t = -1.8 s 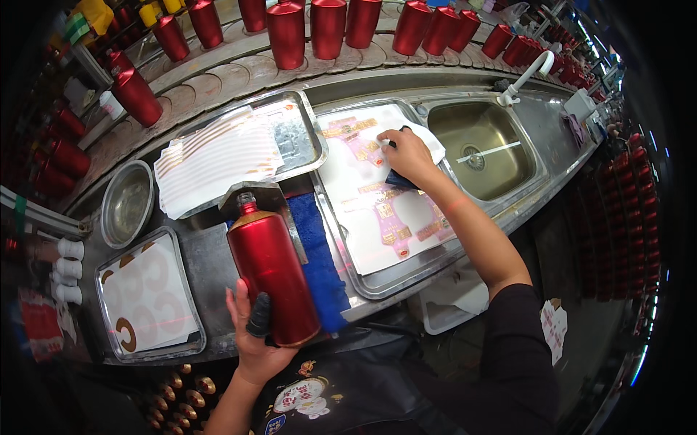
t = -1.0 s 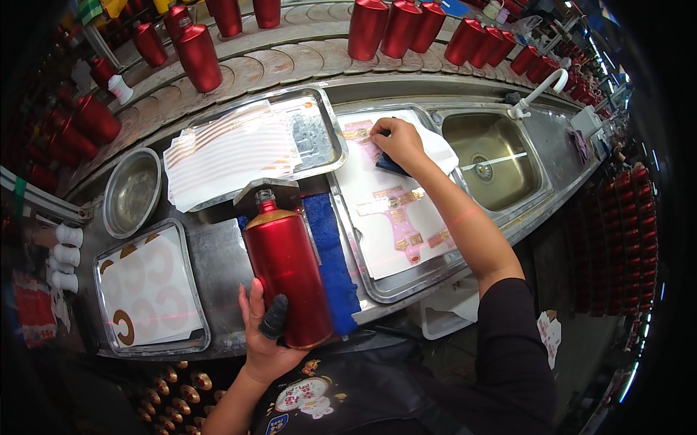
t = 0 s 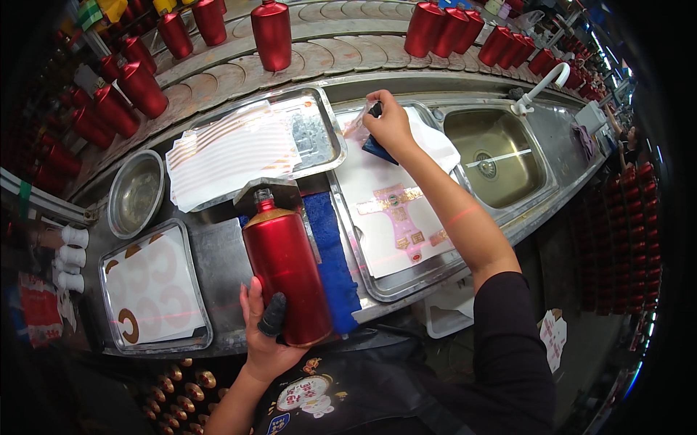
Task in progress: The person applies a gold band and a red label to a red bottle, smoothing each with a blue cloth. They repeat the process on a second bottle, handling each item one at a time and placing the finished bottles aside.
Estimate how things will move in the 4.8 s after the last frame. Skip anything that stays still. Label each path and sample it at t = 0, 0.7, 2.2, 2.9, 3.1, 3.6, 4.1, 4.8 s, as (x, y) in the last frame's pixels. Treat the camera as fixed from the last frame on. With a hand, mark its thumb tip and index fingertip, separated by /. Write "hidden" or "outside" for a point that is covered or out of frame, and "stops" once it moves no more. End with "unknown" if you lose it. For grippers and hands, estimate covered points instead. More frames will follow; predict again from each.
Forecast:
pink and gold label decal: (358, 123) (397, 120) (365, 296) (309, 287) (312, 287) (289, 288) (284, 274) (287, 274)
dark blue squeegee: (378, 149) (447, 172) hidden (378, 297) (380, 309) hidden hidden hidden
left hand: (318, 337)/(282, 289) (298, 184)/(265, 148) (339, 362)/(306, 342) (296, 326)/(279, 298) (300, 324)/(288, 316) (272, 331)/(252, 302) (257, 312)/(232, 272) (280, 314)/(224, 257)
right hand: (367, 115)/(371, 96) (413, 124)/(413, 63) (395, 279)/(385, 241) (333, 275)/(302, 227) (337, 285)/(306, 243) (307, 274)/(278, 237) (320, 307)/(315, 208) (316, 305)/(301, 226)

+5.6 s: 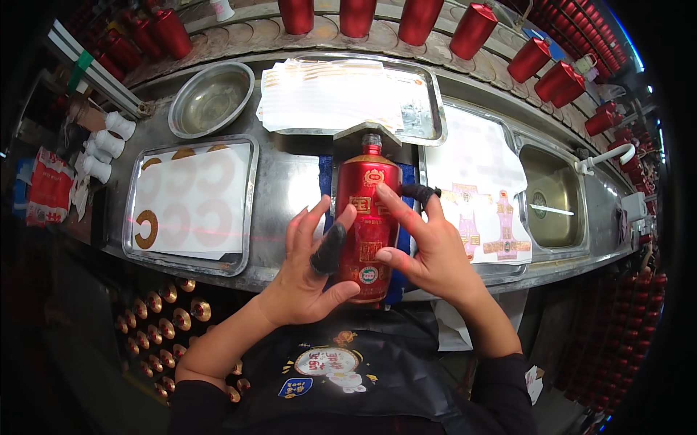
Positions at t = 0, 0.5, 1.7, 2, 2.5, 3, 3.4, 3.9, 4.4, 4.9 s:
right hand: (374, 260)/(381, 189) (374, 278)/(375, 212) (376, 261)/(382, 192) (377, 260)/(386, 188) (381, 282)/(388, 205) (380, 290)/(385, 209) (379, 290)/(383, 208) (382, 290)/(389, 203) (384, 287)/(394, 199) (380, 278)/(390, 199)

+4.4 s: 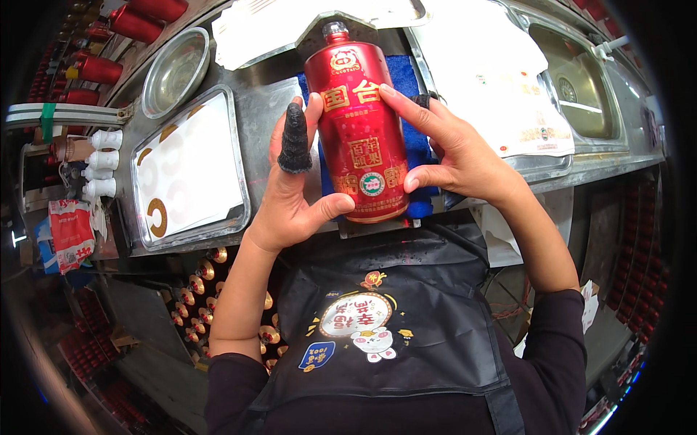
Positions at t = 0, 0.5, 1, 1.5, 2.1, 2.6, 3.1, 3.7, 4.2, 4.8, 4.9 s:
pink and gold label decal: (359, 128) (362, 128) (364, 126) (364, 129) (364, 131) (371, 123) (376, 127) (376, 136) (368, 119) (358, 125) (357, 125)
dark blue squeegee: hidden hidden hidden hidden hidden (393, 153) (377, 28) (379, 91) (363, 203) (419, 226) (425, 189)
right hand: (402, 200)/(386, 91) (393, 188)/(380, 92) (399, 192)/(384, 94) (388, 179)/(371, 87) (419, 122)/(414, 60) (384, 137)/(361, 115) (343, 52)/(333, 20) (382, 79)/(379, 58) (389, 248)/(385, 247) (429, 224)/(425, 225) (438, 213)/(433, 205)

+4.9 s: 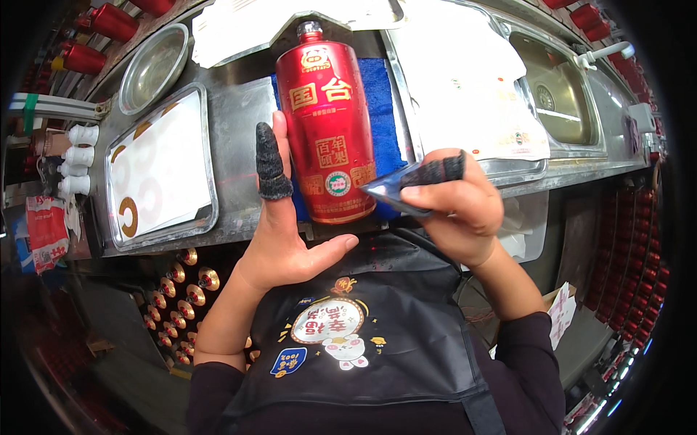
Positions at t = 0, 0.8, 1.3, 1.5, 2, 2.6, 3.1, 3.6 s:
red bottle: (327, 128) (315, 98) (326, 131) (327, 129) (330, 127) (327, 124) (326, 120) (335, 126)
pink and gold label decal: (327, 125) (295, 95) (307, 143) (300, 149) (309, 139) (361, 120) (369, 166) (354, 126)
dark blue squeegee: (394, 190) (317, 119) (402, 168) (383, 181) (399, 163) (370, 194) (345, 210) (362, 227)
left hand: (351, 240)/(274, 123) (363, 232)/(273, 127) (351, 222)/(280, 125) (353, 218)/(283, 123) (354, 210)/(282, 121) (359, 203)/(289, 121) (359, 199)/(307, 120) (360, 218)/(288, 134)
right hand: (408, 215)/(402, 206) (329, 128)/(342, 110) (390, 160)/(402, 151) (388, 172)/(403, 157) (394, 156)/(410, 136) (368, 205)/(363, 185) (359, 233)/(337, 228) (358, 217)/(357, 199)

